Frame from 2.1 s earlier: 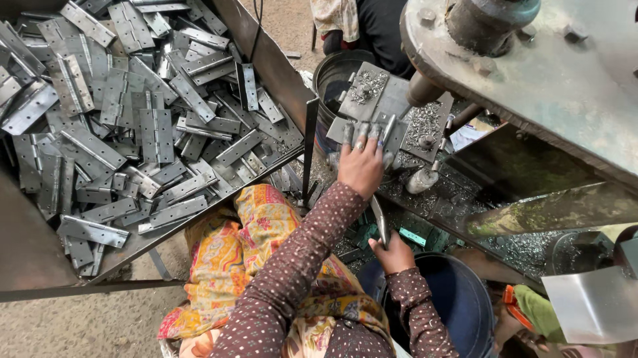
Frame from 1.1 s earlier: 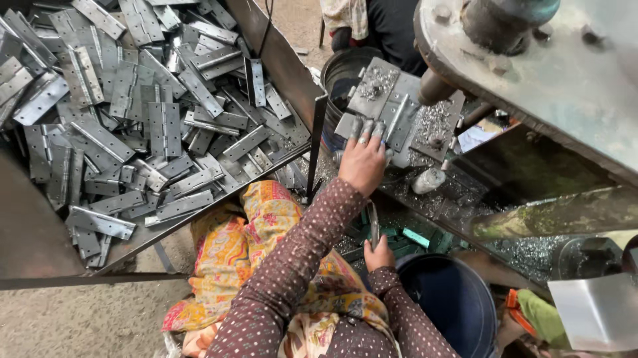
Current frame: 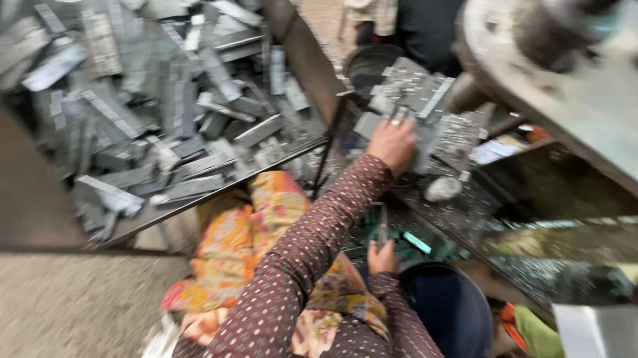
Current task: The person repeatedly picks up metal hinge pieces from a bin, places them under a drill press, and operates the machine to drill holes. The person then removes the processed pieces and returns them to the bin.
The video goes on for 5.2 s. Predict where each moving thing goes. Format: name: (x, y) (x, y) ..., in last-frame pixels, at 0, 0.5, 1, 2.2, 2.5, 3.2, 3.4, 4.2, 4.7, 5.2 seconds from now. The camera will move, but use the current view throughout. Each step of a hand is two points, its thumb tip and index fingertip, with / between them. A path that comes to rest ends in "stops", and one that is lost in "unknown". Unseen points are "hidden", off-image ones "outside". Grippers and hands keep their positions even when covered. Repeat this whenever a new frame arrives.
metal lever handle: (383, 225) (399, 221) (399, 217) (398, 224) (383, 228) (389, 232) (388, 232) (393, 229) (383, 232) (383, 230)
steel hinge: (259, 131) (264, 124) (268, 129) (428, 145) (427, 138) (428, 133) (420, 134) (430, 126) (434, 117) (434, 107)
left hand: (415, 142)/(411, 135) (258, 136)/(257, 121) (270, 145)/(268, 143) (412, 167)/(406, 155) (407, 154)/(406, 147) (414, 152)/(410, 146) (406, 159)/(402, 154) (410, 152)/(409, 144) (411, 150)/(408, 146) (418, 133)/(411, 132)
right hand: (371, 239)/(383, 240) (388, 243)/(398, 250) (387, 236)/(401, 246) (383, 244)/(400, 248) (376, 244)/(393, 241) (377, 247)/(390, 247) (377, 249)/(391, 250) (379, 252)/(393, 251) (375, 246)/(387, 246) (373, 245)/(384, 246)

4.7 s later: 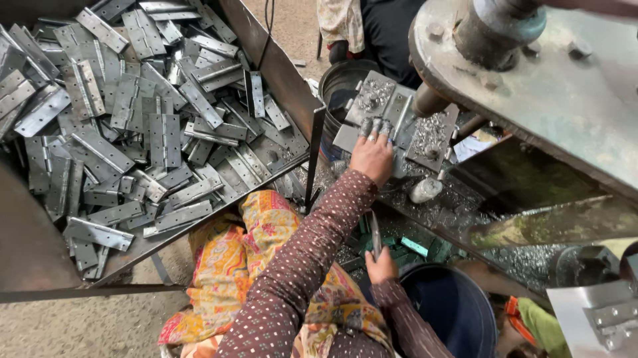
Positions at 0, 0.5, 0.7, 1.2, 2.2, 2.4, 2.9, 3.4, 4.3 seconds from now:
steel hinge: (401, 117) (401, 107) (400, 106) (403, 106) (366, 147) (376, 152) (391, 139) (394, 123) (401, 116)
left hand: (388, 151)/(385, 147) (393, 134)/(387, 133) (387, 137)/(383, 135) (390, 133)/(386, 134) (390, 156)/(382, 144) (393, 176)/(364, 152) (387, 154)/(382, 151) (386, 148)/(382, 142) (384, 159)/(382, 153)

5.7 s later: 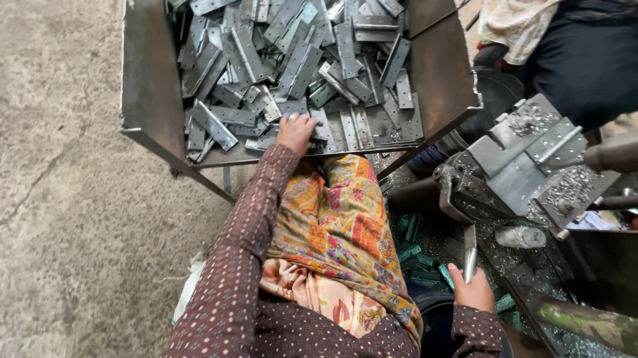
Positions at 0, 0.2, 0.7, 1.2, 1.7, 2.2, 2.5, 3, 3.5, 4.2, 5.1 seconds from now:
metal lever handle: (470, 253) (475, 253) (463, 256) (461, 255) (462, 255) (461, 255) (459, 254) (467, 251) (457, 254) (445, 256) (437, 254)
steel hinge: (294, 133) (306, 138) (508, 157) (545, 180) (542, 186) (537, 194) (530, 197) (539, 192) (543, 180) (550, 179) (556, 167)
left hand: (307, 142)/(313, 127) (308, 139)/(314, 134) (502, 167)/(512, 159) (489, 182)/(508, 170) (491, 178)/(515, 164) (495, 212)/(498, 182) (479, 215)/(500, 208) (520, 204)/(499, 192) (508, 198)/(508, 184) (510, 199)/(508, 188) (515, 187)/(513, 178)
right hand: (450, 266)/(461, 278) (453, 268)/(465, 280) (445, 271)/(456, 280) (443, 270)/(457, 279) (443, 268)/(457, 280) (444, 268)/(459, 278) (440, 268)/(458, 281) (446, 265)/(464, 278) (439, 269)/(451, 277) (430, 264)/(439, 269) (424, 264)/(433, 269)

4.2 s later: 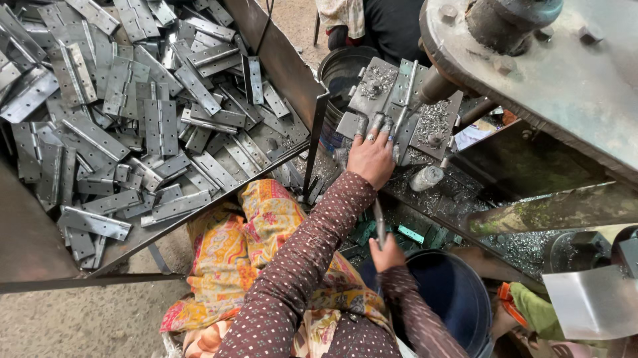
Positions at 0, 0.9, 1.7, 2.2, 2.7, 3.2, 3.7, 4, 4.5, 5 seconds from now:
metal lever handle: (380, 223) (374, 224) (386, 219) (380, 221) (373, 215) (391, 214) (392, 213) (391, 214) (377, 224) (383, 214)
steel hinge: (398, 127) (396, 117) (405, 102) (405, 90) (408, 84) (394, 149) (397, 120) (378, 122) (393, 131) (392, 123)
left hand: (389, 154)/(385, 145) (387, 142)/(384, 135) (390, 136)/(387, 133) (393, 120)/(387, 118) (390, 122)/(387, 121) (381, 179)/(385, 164) (411, 151)/(415, 142) (391, 146)/(370, 128) (388, 150)/(385, 142) (386, 148)/(381, 140)
right hand: (371, 236)/(381, 236) (367, 239)/(377, 238) (376, 242)/(389, 245) (372, 234)/(383, 235) (362, 234)/(375, 233) (381, 232)/(401, 233) (385, 233)/(399, 236) (381, 234)/(399, 236) (372, 239)/(383, 240) (376, 237)/(389, 239)

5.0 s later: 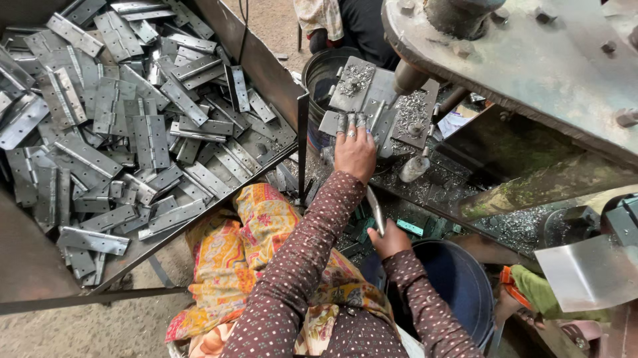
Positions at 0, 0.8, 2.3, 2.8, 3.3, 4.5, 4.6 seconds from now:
metal lever handle: (376, 211) (364, 220) (372, 216) (368, 223) (388, 208) (381, 208) (380, 209)
steel hinge: (374, 121) (374, 113) (380, 89) (385, 94) (386, 87) stops
steel hinge: (151, 142) (151, 142) (151, 142) (151, 142) (151, 142) (309, 132) (349, 139)
left hand: (368, 145)/(363, 138) (373, 133)/(366, 126) (372, 122)/(368, 119) (369, 127)/(366, 125) (232, 154)/(228, 141) (293, 141)/(283, 125) (339, 149)/(334, 133)
right hand: (370, 233)/(384, 235) (361, 233)/(374, 231) (365, 232)/(377, 232) (359, 234)/(370, 232) (379, 231)/(397, 236) (374, 227)/(390, 227) (372, 227)/(389, 228)

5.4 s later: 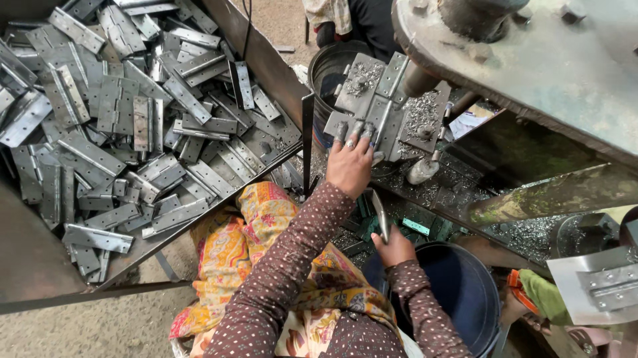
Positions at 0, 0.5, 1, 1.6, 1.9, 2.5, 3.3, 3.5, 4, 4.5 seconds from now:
metal lever handle: (381, 216) (382, 217) (373, 225) (373, 226) (377, 225) (378, 224) (388, 220) (389, 221) (387, 219) (377, 220)
steel hinge: (382, 127) (380, 135) (377, 132) (383, 121) (389, 105) (395, 90) (387, 173) (398, 153) (387, 142) (390, 127)
left hand: (366, 162)/(368, 152) (373, 162)/(369, 159) (371, 159)/(368, 154) (373, 151)/(371, 146) (377, 137)/(378, 136) (381, 123)/(379, 124) (376, 192)/(378, 183) (398, 169)/(397, 167) (389, 164)/(376, 146) (376, 160)/(373, 147)

